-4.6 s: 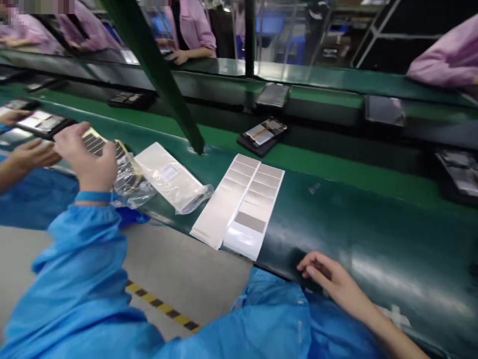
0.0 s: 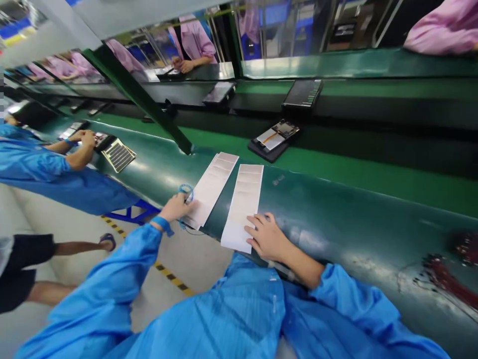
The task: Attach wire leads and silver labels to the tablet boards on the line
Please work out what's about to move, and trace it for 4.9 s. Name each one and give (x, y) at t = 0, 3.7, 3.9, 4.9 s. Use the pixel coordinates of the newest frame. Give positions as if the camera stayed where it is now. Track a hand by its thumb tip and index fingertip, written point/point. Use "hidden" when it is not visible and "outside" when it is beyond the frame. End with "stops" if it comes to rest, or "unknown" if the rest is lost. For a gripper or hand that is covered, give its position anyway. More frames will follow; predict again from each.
single sheet of silver labels: (243, 205) (248, 195) stops
thin wire lead: hidden hidden (445, 284) (363, 274)
right hand: (248, 241)/(245, 230) (391, 253)/(373, 241) (445, 287)/(420, 274) (376, 279)/(365, 272)

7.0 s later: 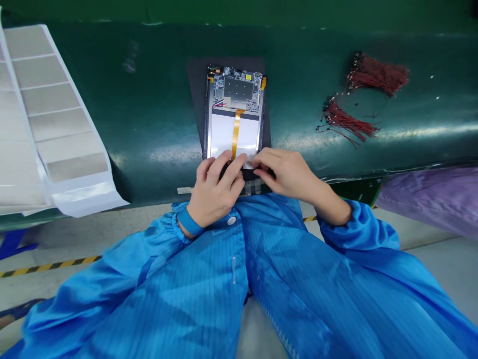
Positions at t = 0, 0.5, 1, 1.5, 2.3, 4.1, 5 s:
single sheet of silver labels: (60, 118) (60, 118) (79, 139) (98, 137) (127, 127) (149, 144) (101, 120)
silver adhesive label: hidden hidden hidden hidden (139, 167) (121, 136) (249, 155)
left hand: (238, 182)/(246, 177) (223, 194)/(219, 168) (103, 196)/(40, 191) (86, 195)/(76, 175) (140, 178)/(99, 131) unknown
right hand: (258, 170)/(254, 169) (253, 179)/(248, 166) (244, 177)/(234, 176) (129, 200)/(116, 165) (156, 171)/(154, 157) (168, 139)/(159, 145) (257, 153)/(260, 154)

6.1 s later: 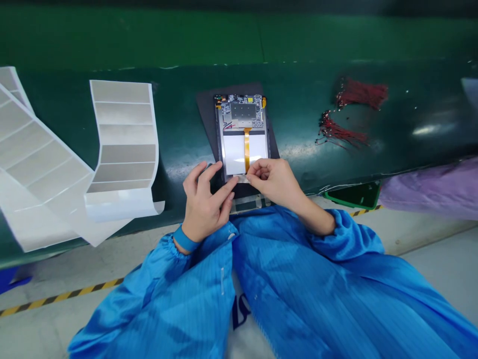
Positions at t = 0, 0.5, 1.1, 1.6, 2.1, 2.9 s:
left hand: (229, 195)/(237, 179) (233, 195)/(240, 176) (232, 197)/(239, 177) (233, 197)/(242, 176) (236, 195)/(248, 174) (227, 201)/(239, 180)
right hand: (250, 177)/(249, 180) (251, 177)/(251, 180) (251, 176)/(250, 178) (252, 173)/(256, 175) (265, 177)/(261, 171) (277, 177)/(272, 175)

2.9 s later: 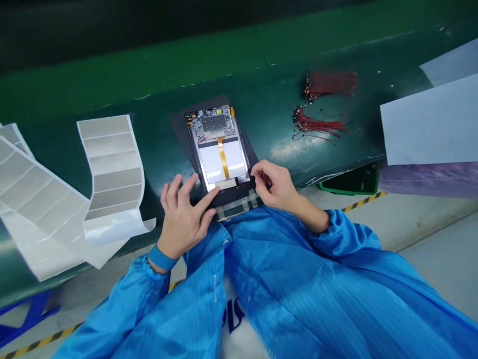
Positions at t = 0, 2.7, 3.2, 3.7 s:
open tablet on black foam tray: hidden hidden outside (215, 167)
stack of silver label sheets: (39, 204) outside outside outside
right hand: (254, 181)/(250, 180) (84, 238)/(46, 230) unknown

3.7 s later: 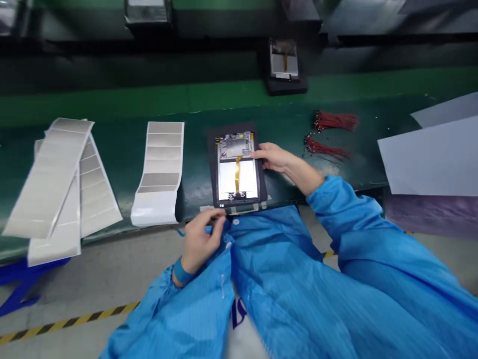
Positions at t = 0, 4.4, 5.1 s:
thin wire lead: hidden (264, 162) (239, 190)
left hand: (227, 217)/(224, 211) (225, 172)/(223, 168) (224, 202)/(225, 194)
right hand: (243, 155)/(248, 153) (263, 165)/(260, 169) (254, 189)/(253, 193)

